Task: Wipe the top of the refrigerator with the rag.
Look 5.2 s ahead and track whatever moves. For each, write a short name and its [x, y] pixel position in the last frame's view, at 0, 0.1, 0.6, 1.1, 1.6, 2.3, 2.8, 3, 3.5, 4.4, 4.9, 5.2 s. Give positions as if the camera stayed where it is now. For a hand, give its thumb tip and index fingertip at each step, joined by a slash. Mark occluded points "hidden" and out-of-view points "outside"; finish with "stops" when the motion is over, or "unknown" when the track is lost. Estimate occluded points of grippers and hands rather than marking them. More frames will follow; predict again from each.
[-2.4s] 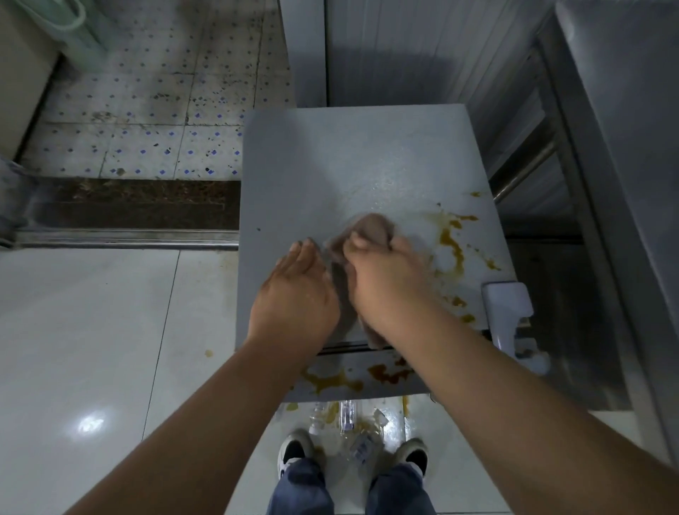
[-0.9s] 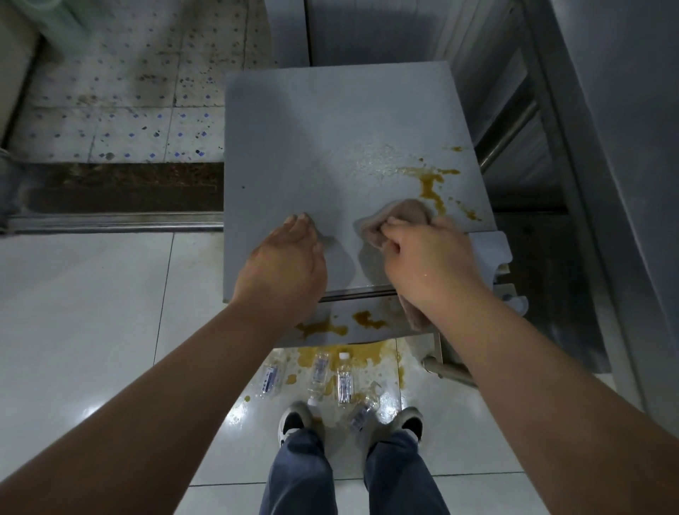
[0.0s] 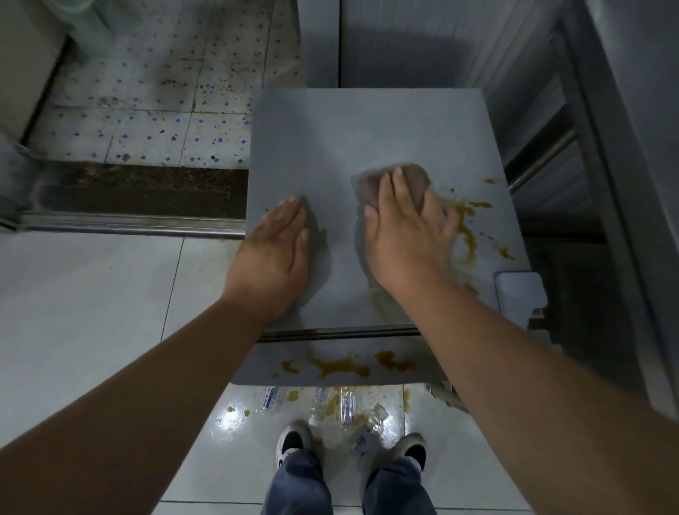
brown cloth rag: [393, 186] [386, 209] [394, 206] [374, 214] [422, 269] [468, 298] [465, 269] [458, 232] [465, 230] [473, 230] [460, 219] [481, 190]
left hand: [301, 229]/[296, 215] [304, 235]/[297, 220] [301, 230]/[294, 208] [305, 220]/[294, 211] [367, 262]/[359, 238] [402, 290]/[391, 268] [399, 290]/[390, 267] [401, 289]/[392, 268] [400, 240]/[387, 229] [413, 220]/[401, 219] [413, 218]/[397, 216] [372, 224]/[360, 209]
right hand: [369, 204]/[383, 169] [358, 237]/[372, 208] [368, 237]/[378, 214] [361, 244]/[362, 216] [424, 296]/[414, 273] [474, 339]/[462, 305] [462, 315]/[464, 270] [446, 251]/[455, 211] [444, 268]/[454, 212] [462, 253]/[465, 211] [447, 242]/[452, 197] [450, 228]/[481, 170]

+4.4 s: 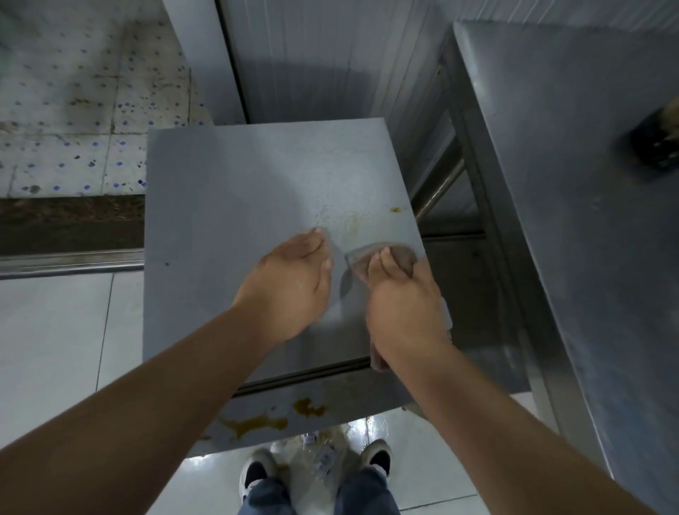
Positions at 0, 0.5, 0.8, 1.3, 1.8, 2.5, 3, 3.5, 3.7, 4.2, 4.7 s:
brown cloth rag: [382, 261] [369, 251] [386, 221] [399, 259] [292, 242] [351, 250] [267, 262] [284, 265] [371, 251] [224, 281] [206, 425]
left hand: [320, 260]/[315, 254] [321, 257]/[313, 251] [280, 268]/[272, 249] [283, 283]/[274, 262] [227, 279]/[220, 253] [139, 303]/[142, 269] [100, 340]/[117, 307] [134, 354]/[146, 316] [145, 359]/[150, 322] [143, 360]/[147, 325] [107, 394]/[123, 360]
right hand: [373, 285]/[375, 242] [359, 276]/[360, 230] [362, 259]/[384, 202] [379, 296]/[402, 238] [287, 292]/[287, 245] [341, 277]/[349, 225] [267, 294]/[263, 255] [271, 301]/[280, 265] [354, 265]/[367, 232] [219, 298]/[206, 259] [199, 453]/[198, 389]

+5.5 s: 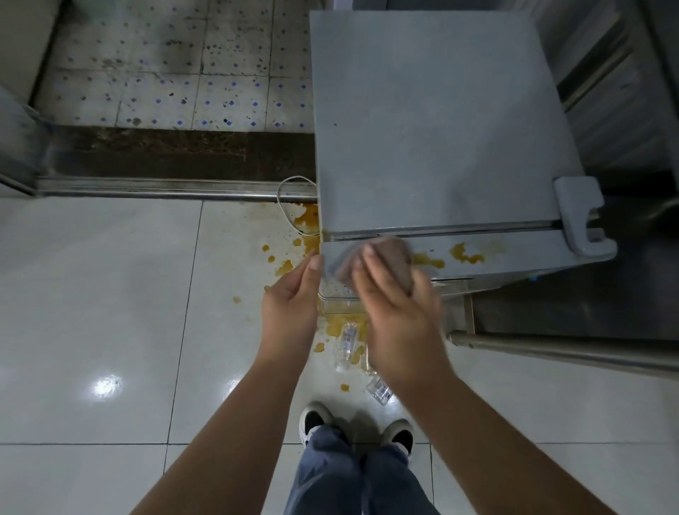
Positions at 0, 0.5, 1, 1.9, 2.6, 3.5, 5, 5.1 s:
brown cloth rag: [373, 260] [434, 248] [476, 255] [545, 243] [508, 249] [354, 216] [486, 184] [514, 190]
left hand: [317, 251]/[321, 242] [319, 253]/[339, 258] [348, 253]/[300, 250] [417, 276]/[427, 279] [382, 254]/[408, 285] [283, 254]/[324, 258] [372, 230]/[342, 200] [425, 244]/[389, 202]
right hand: [376, 301]/[360, 262] [422, 279]/[420, 218] [467, 279]/[460, 231] [535, 271]/[532, 229] [501, 278]/[491, 226] [338, 247]/[339, 194] [469, 213]/[480, 162] [496, 231]/[508, 175]

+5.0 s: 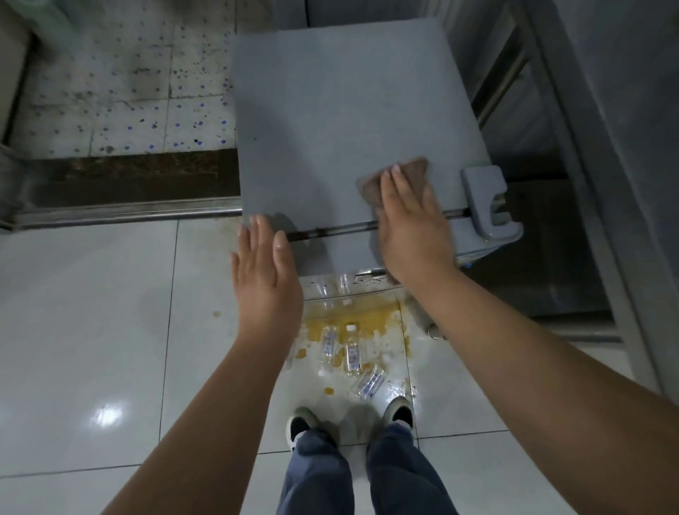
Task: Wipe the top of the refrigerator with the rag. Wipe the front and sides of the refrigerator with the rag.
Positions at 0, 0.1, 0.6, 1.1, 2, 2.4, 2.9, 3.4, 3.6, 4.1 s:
brown cloth rag: [394, 182] [423, 184] [506, 158] [437, 204] [320, 229] [316, 238] [316, 250] [316, 257] [312, 261] [300, 280]
left hand: [276, 234]/[255, 208] [321, 242]/[299, 206] [427, 242]/[406, 207] [351, 234]/[339, 204] [242, 262]/[237, 242] [231, 262]/[244, 267] [256, 277]/[250, 266] [273, 287]/[244, 265] [273, 279]/[248, 265] [272, 286]/[253, 248]
right hand: [381, 209]/[386, 162] [413, 224]/[416, 171] [500, 160]/[507, 130] [419, 230]/[425, 179] [306, 253]/[311, 229] [308, 251]/[307, 225] [304, 265]/[303, 239] [306, 271]/[302, 243] [303, 273]/[300, 247] [307, 285]/[285, 290]

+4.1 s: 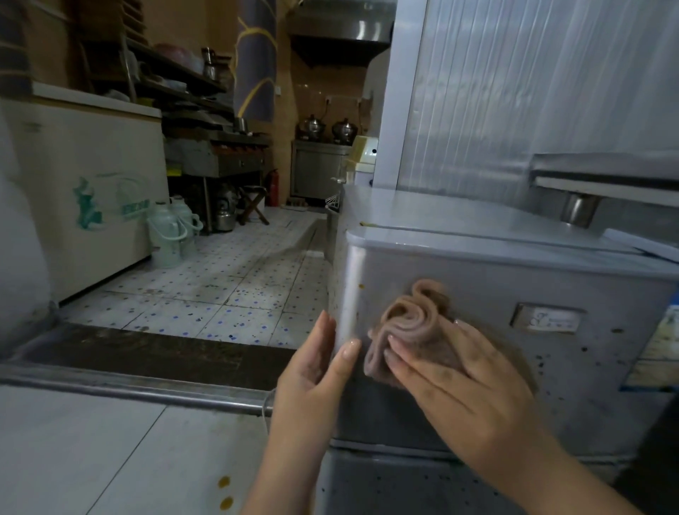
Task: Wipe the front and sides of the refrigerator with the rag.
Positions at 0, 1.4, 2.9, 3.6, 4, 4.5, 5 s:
brown cloth rag: [414, 329] [405, 355] [468, 314] [538, 324] [587, 337] [574, 349] [635, 363]
left hand: [360, 344]/[335, 301] [330, 335]/[350, 315] [370, 315]/[322, 265] [436, 383]/[409, 297] [458, 370]/[437, 278] [474, 362]/[447, 274] [549, 385]/[526, 301]
right hand: [414, 362]/[392, 333] [409, 379]/[396, 350] [456, 331]/[450, 302] [530, 327]/[505, 301] [587, 320]/[581, 296] [575, 343]/[561, 320] [642, 349]/[634, 324]

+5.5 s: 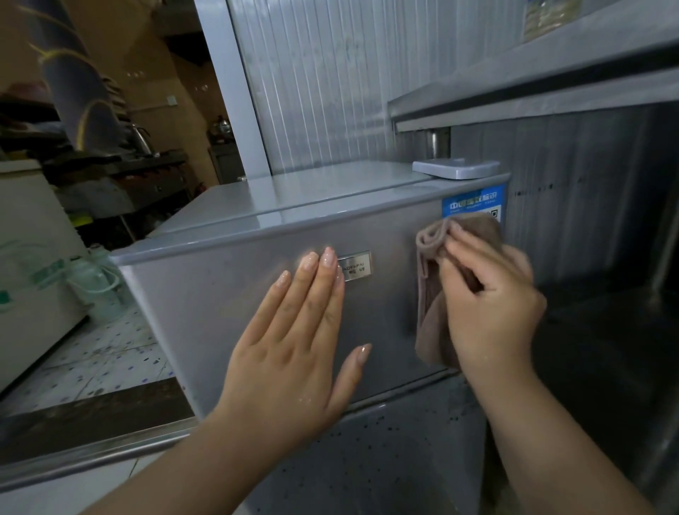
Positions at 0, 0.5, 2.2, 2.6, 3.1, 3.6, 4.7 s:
brown cloth rag: [448, 268] [491, 260] [213, 314] [252, 269] [320, 252] [297, 438] outside
left hand: [359, 333]/[329, 264] [375, 322]/[371, 263] unknown
right hand: [443, 256]/[449, 231] [488, 253]/[494, 232] [161, 369]/[154, 310] [216, 312]/[202, 263] [282, 280]/[295, 225] [284, 441]/[274, 389] outside

